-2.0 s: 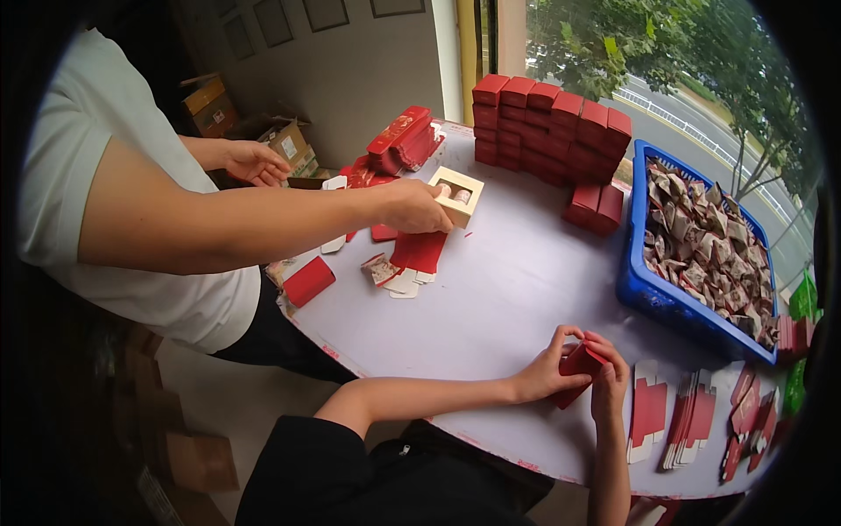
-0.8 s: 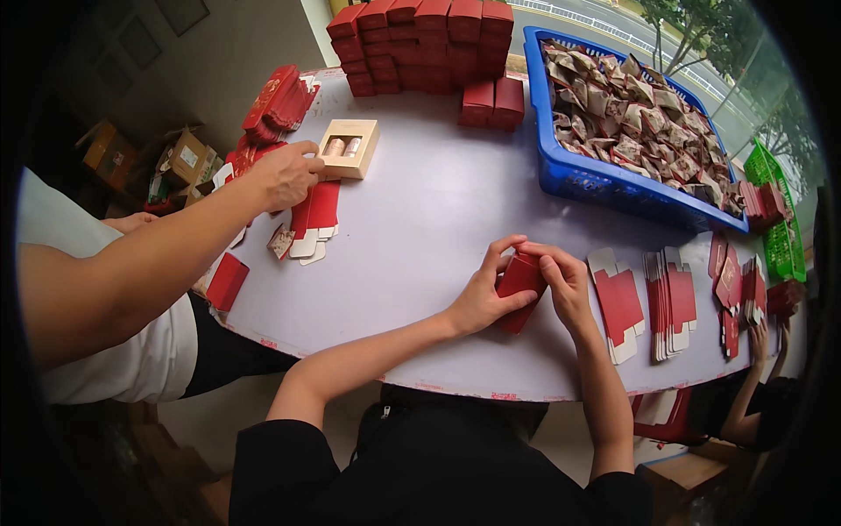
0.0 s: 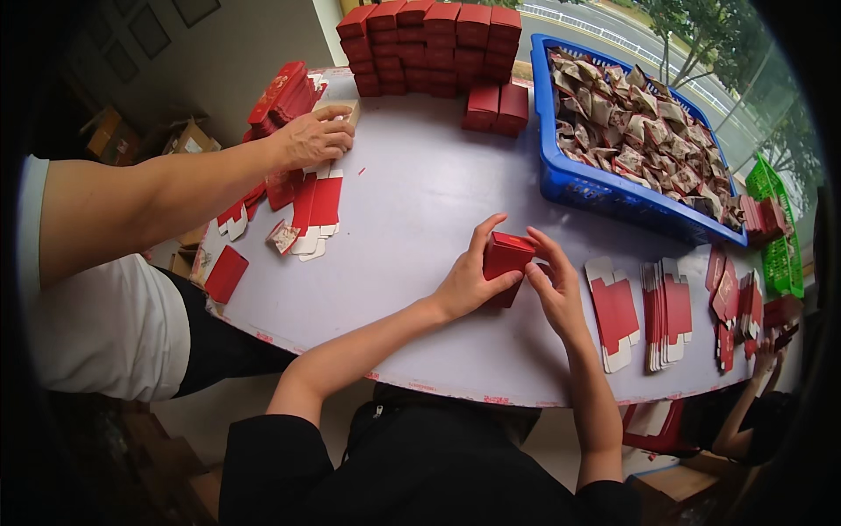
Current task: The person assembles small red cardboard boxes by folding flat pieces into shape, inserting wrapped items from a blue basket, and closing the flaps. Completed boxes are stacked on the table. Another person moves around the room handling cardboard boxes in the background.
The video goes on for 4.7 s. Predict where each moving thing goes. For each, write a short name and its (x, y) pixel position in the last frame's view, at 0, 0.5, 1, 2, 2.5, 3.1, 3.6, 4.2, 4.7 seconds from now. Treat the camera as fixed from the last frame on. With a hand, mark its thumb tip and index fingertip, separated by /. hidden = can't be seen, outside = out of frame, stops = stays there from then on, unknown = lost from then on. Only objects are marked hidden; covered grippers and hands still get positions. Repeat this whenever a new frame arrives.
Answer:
small red cardboard box: (505, 267) (493, 257) (509, 225) (426, 128) (450, 114) hidden hidden (435, 114) (435, 114)
left hand: (520, 276)/(501, 213) (498, 238)/(497, 213) (500, 264)/(489, 193) (427, 150)/(415, 127) (456, 139)/(444, 106) (463, 115)/(475, 99) (497, 122)/(505, 95) (481, 121)/(497, 100) (486, 197)/(494, 182)
right hand: (527, 267)/(523, 236) (498, 290)/(522, 231) (508, 268)/(526, 223) (494, 279)/(498, 242) (494, 283)/(494, 250) (495, 280)/(495, 248) (496, 279)/(495, 248) (497, 279)/(495, 252) (505, 276)/(498, 258)

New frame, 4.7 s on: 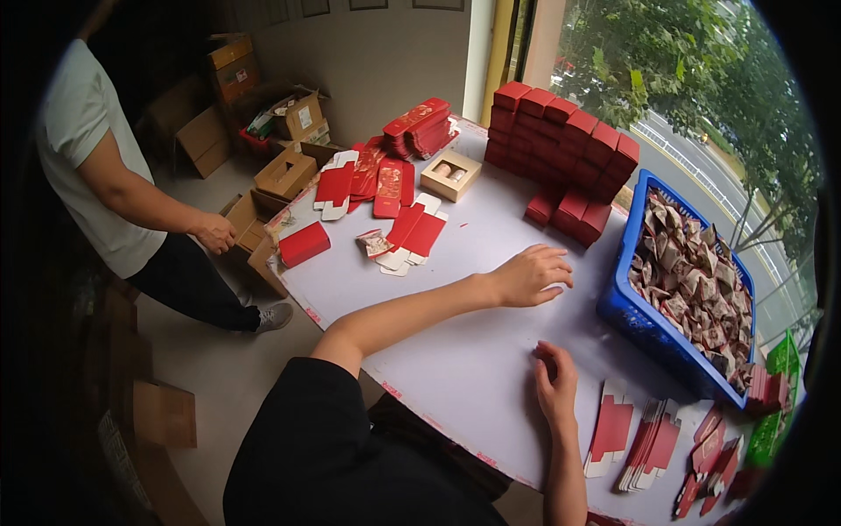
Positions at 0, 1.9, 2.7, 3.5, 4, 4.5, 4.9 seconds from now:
small red cardboard box: (611, 429) (531, 340) (551, 340) (559, 344) (536, 330) (531, 377) (532, 371)
left hand: (556, 294)/(567, 284) (540, 365)/(562, 317) (540, 339)/(556, 303) (533, 348)/(533, 293) (542, 338)/(539, 289) (541, 384)/(550, 344) (544, 373)/(547, 327)
right hand: (540, 363)/(541, 346) (521, 371)/(543, 350) (538, 361)/(575, 335) (562, 357)/(575, 349) (539, 360)/(573, 332) (564, 357)/(569, 348) (566, 357)/(571, 346)

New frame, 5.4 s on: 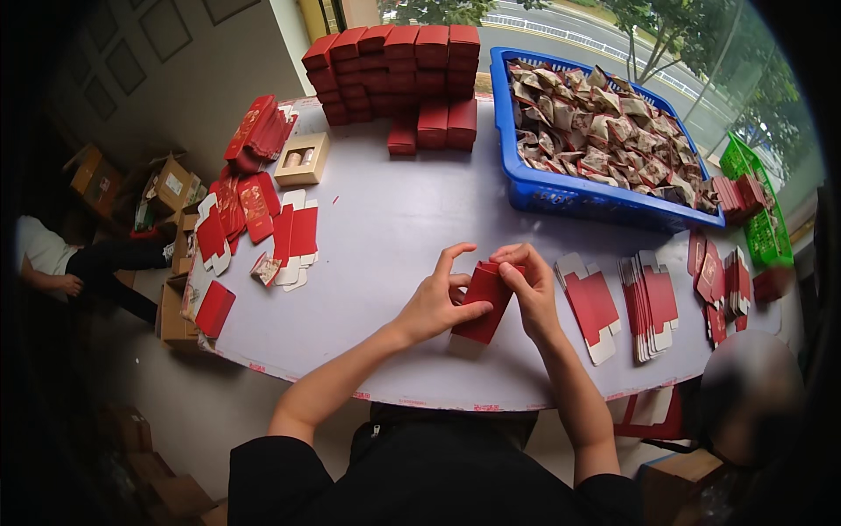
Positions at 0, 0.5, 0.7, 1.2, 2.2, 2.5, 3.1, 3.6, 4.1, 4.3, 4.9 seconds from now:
small red cardboard box: (482, 302) (489, 263) (485, 243) (480, 270) (495, 257) (477, 237) (453, 257) (485, 257) (482, 255) (481, 257) (486, 252)
wrapped pyramid packet: hidden hidden hidden hidden hidden hidden (455, 231) (482, 238) hidden hidden hidden
left hand: (486, 308)/(469, 249) (420, 242)/(443, 221) (428, 251)/(446, 224) (489, 288)/(478, 252) (502, 278)/(487, 247) (492, 258)/(469, 225) (466, 265)/(442, 223) (490, 283)/(473, 242) (495, 284)/(480, 242) (497, 282)/(480, 240) (497, 277)/(479, 239)
right hand: (502, 267)/(497, 264) (527, 251)/(532, 215) (519, 259)/(528, 225) (590, 124)/(594, 104) (572, 110)/(578, 88) (586, 165)/(586, 140) (469, 237)/(470, 223) (513, 262)/(487, 232) (519, 270)/(491, 257) (514, 274)/(497, 265) (592, 163)/(591, 147)

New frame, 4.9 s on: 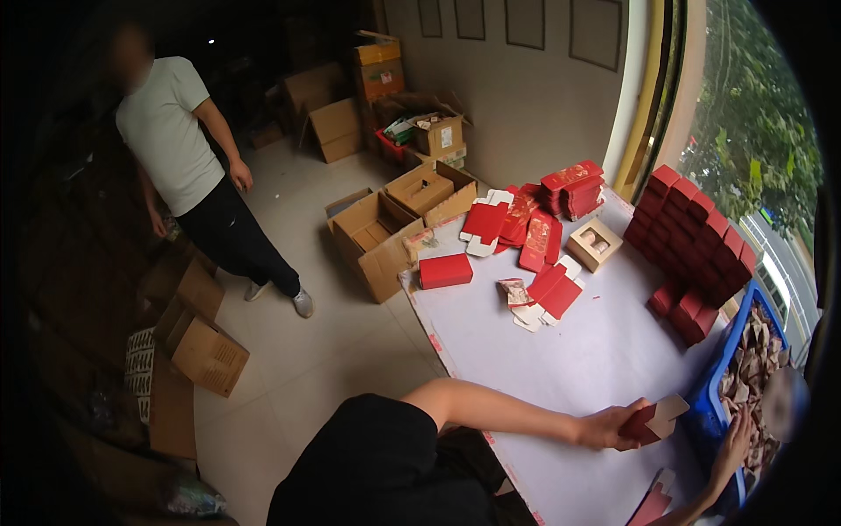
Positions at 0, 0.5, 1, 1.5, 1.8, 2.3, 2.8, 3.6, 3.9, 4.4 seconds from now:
small red cardboard box: (645, 423) (628, 368) (629, 409) (624, 420) (629, 418) (624, 418) (621, 417) (491, 346) (380, 346) (259, 356)
wrapped pyramid packet: hidden hidden (753, 396) (675, 400) (684, 397) (653, 399) hidden hidden hidden hidden
left hand: (635, 444)/(649, 411) (630, 356)/(631, 344) (635, 407)/(639, 389) (626, 424)/(638, 396) (628, 426)/(640, 398) (629, 421)/(640, 394) (630, 417)/(638, 395) (486, 343)/(496, 314) (375, 344)/(360, 305) (229, 362)/(211, 328)
right hand: (736, 419)/(744, 407) (721, 411)/(721, 401) (745, 415)/(761, 396) (689, 407)/(705, 382) (702, 405)/(713, 388) (661, 406)/(663, 393) (651, 412)/(645, 403) (637, 412)/(640, 378) (567, 422)/(557, 396) (498, 437)/(488, 413)

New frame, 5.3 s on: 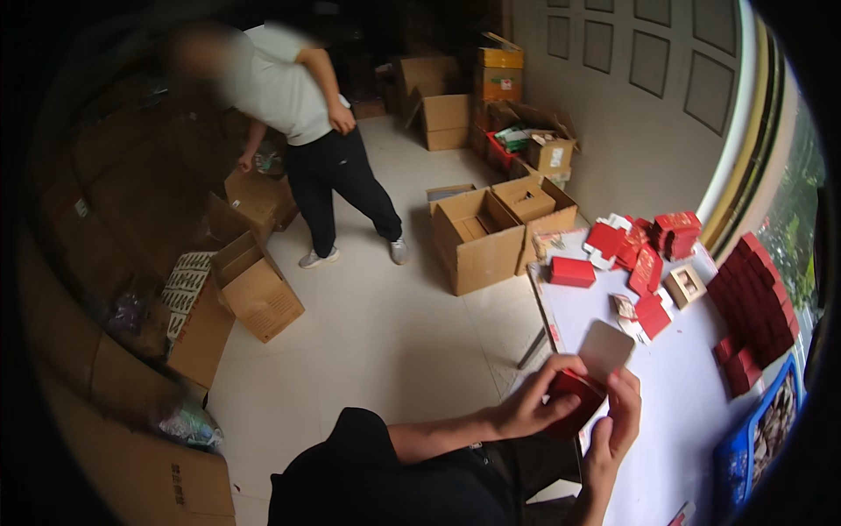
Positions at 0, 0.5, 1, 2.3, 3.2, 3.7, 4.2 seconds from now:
small red cardboard box: (576, 401) (609, 414) (607, 408) (679, 441) (664, 463) (678, 453) (687, 436)
left hand: (577, 405)/(578, 371) (605, 425)/(617, 393) (604, 423)/(614, 384) (687, 437)/(697, 407) (678, 462)/(697, 427) (679, 458)/(704, 419) (662, 449)/(706, 422)
right hand: (608, 417)/(607, 384) (637, 414)/(648, 365) (632, 413)/(644, 380) (703, 436)/(704, 424) (689, 453)/(691, 441) (692, 450)/(705, 438) (691, 446)/(708, 440)

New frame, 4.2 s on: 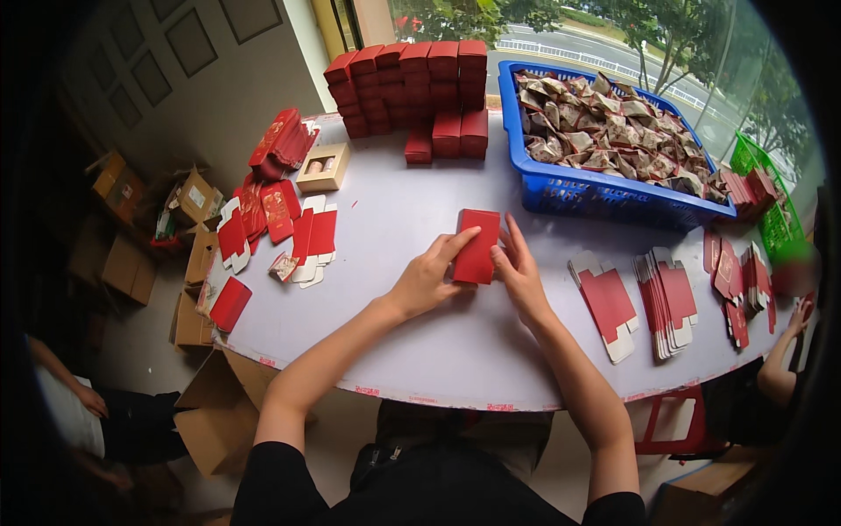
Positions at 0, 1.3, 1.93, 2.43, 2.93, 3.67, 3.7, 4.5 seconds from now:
small red cardboard box: (477, 246) (429, 141) (420, 134) stops
small red cardboard box: (606, 304) (606, 304) (605, 299) (543, 240) (444, 274) (468, 255) (470, 257) (481, 249)
left hand: (471, 285)/(472, 222) (423, 163)/(414, 134) (434, 165)/(423, 135) (468, 290)/(472, 243) (448, 288)/(448, 232) (452, 278)/(442, 229) (453, 280)/(444, 230) (460, 303)/(430, 239)
right hand: (490, 250)/(505, 218) (470, 297)/(476, 250) (599, 329)/(628, 294) (550, 282)/(572, 214) (460, 313)/(466, 268) (480, 292)/(481, 249) (481, 292)/(481, 250) (496, 277)/(484, 244)

